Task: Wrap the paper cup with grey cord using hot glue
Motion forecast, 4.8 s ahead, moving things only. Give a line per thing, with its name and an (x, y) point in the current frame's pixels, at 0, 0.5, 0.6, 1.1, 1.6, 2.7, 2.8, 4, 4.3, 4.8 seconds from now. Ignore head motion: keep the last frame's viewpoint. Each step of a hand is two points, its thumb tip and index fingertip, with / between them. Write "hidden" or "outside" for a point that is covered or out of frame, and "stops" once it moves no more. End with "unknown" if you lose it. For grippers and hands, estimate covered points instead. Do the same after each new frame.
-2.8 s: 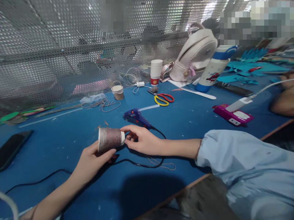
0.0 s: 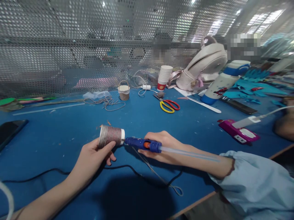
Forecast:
blue hot glue gun: (144, 145) (144, 143) (145, 143) (145, 143) (146, 141) (148, 144) (147, 146) (150, 137) (152, 129) (142, 117)
left hand: (117, 141)/(114, 146) (117, 142)/(114, 146) (117, 142)/(114, 147) (116, 143)/(113, 149) (115, 143)/(112, 149) (113, 148)/(110, 152) stops
right hand: (139, 151)/(145, 148) (140, 152)/(146, 148) (140, 151)/(146, 147) (145, 147)/(149, 149) (147, 144)/(151, 148) (149, 147)/(154, 150) (148, 150)/(153, 152) (147, 143)/(156, 144) (147, 139)/(155, 141) (139, 122)/(141, 123)

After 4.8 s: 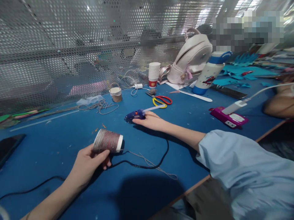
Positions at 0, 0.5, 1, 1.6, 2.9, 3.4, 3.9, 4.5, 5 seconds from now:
cord-wrapped paper cup: (108, 141) (107, 141) (108, 142) (110, 144) (113, 146) (112, 147) (113, 147) (112, 145) (111, 141)
grey cord: (148, 162) (148, 162) (152, 163) (148, 163) (147, 163) (147, 163) (146, 163) (148, 163) (160, 167)
left hand: (110, 150)/(107, 155) (111, 146)/(108, 153) (112, 149)/(109, 155) (115, 150)/(113, 154) (115, 154)/(112, 160) (115, 154)/(111, 162) (115, 155)/(112, 162) (114, 156)/(111, 158) (118, 151)/(114, 153)
right hand: (134, 121)/(136, 122) (126, 151)/(126, 141) (123, 146)/(124, 148) (120, 143)/(123, 144) (122, 143)/(128, 142) (123, 144)/(128, 143) (122, 144)/(129, 144) (126, 159)/(119, 138) (123, 149)/(119, 130)

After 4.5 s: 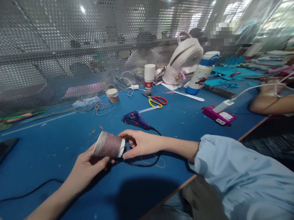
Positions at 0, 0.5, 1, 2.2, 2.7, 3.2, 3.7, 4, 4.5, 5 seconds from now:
cord-wrapped paper cup: (109, 145) (109, 142) (108, 143) (108, 142) (106, 141) (108, 141) (102, 139) stops
blue hot glue gun: (134, 118) (134, 118) (134, 118) (134, 118) (134, 118) (131, 118) (132, 134) (132, 137) (132, 144) (133, 143)
grey cord: (145, 161) (156, 164) (155, 165) (150, 165) (141, 160) stops
left hand: (112, 156)/(109, 158) (116, 151)/(112, 153) (115, 147)/(111, 155) (113, 145)/(110, 150) (110, 143)/(108, 144) (112, 144)/(110, 148) (108, 142)/(105, 148) stops
right hand: (123, 159)/(116, 138) (121, 149)/(116, 130) (121, 146)/(124, 146) (122, 150)/(121, 147) (137, 158)/(141, 155) (131, 125)/(131, 122) (131, 141)/(137, 140) (131, 145)/(137, 144) (132, 150)/(136, 147) (133, 149)/(136, 145)

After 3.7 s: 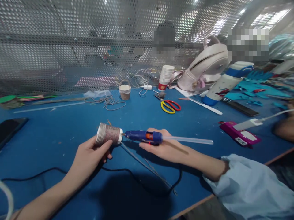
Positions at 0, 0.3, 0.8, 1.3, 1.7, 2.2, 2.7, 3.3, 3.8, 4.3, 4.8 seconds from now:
blue hot glue gun: (144, 137) (143, 141) (142, 147) (142, 147) (144, 143) (146, 142) (145, 141) (148, 134) (144, 146) (151, 118) (148, 120)
left hand: (115, 140)/(111, 145) (115, 140)/(111, 146) (115, 140)/(111, 146) (114, 141)/(110, 147) (113, 142)/(110, 146) (112, 144)/(110, 148) (113, 143)/(110, 148) (112, 145)/(110, 151) (113, 144)/(110, 150) (114, 141)/(111, 144) (113, 141)/(112, 142)
right hand: (140, 144)/(146, 144) (138, 147)/(145, 147) (139, 153)/(143, 150) (140, 152)/(144, 149) (140, 149)/(147, 149) (141, 149)/(148, 149) (140, 147)/(148, 147) (143, 143)/(150, 147) (138, 153)/(149, 153) (146, 124)/(149, 131) (157, 131)/(168, 137)

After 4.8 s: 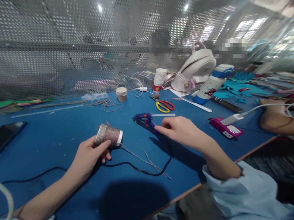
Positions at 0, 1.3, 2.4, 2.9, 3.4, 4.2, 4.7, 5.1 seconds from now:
cord-wrapped paper cup: (109, 136) (113, 142) (114, 143) (114, 141) stops
grey cord: (146, 161) (151, 164) (153, 162) (152, 161) (151, 161) (151, 161) (149, 159) (153, 161)
left hand: (112, 139)/(111, 141) (118, 142)/(117, 146) (119, 144)/(117, 148) (118, 145)/(116, 150) (119, 147)/(117, 151) (118, 149)/(117, 156) (116, 148)/(115, 153) (114, 147)/(112, 150)
right hand: (153, 128)/(163, 133) (124, 139)/(124, 143) (127, 139)/(127, 141) (127, 138)/(127, 141) (128, 139)/(127, 141) (129, 141)/(129, 143) (129, 139)/(128, 138) (130, 147)/(120, 131)

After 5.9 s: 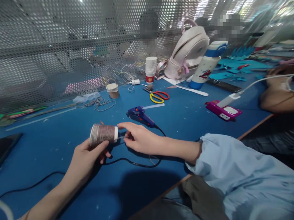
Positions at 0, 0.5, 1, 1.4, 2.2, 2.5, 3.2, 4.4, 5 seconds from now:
cord-wrapped paper cup: (104, 134) (97, 131) (103, 134) (101, 134) (102, 134) stops
blue hot glue gun: (139, 114) (139, 114) (135, 113) (134, 133) (133, 139) (134, 139) (137, 132) (138, 133) (138, 138)
grey cord: (151, 159) (131, 163) stops
left hand: (111, 141)/(107, 146) (105, 136)/(101, 135) (108, 138)/(106, 140) (107, 138)/(103, 143) (108, 138)/(104, 146) (108, 139)/(104, 146) (106, 143)/(103, 150) stops
right hand: (125, 140)/(114, 131) (143, 134)/(155, 136) (134, 119)/(136, 120) (130, 140)/(139, 139) (131, 145)/(138, 144) (131, 146)/(138, 144) (132, 141)/(143, 140) (138, 139)/(143, 141) (139, 144)/(144, 145)

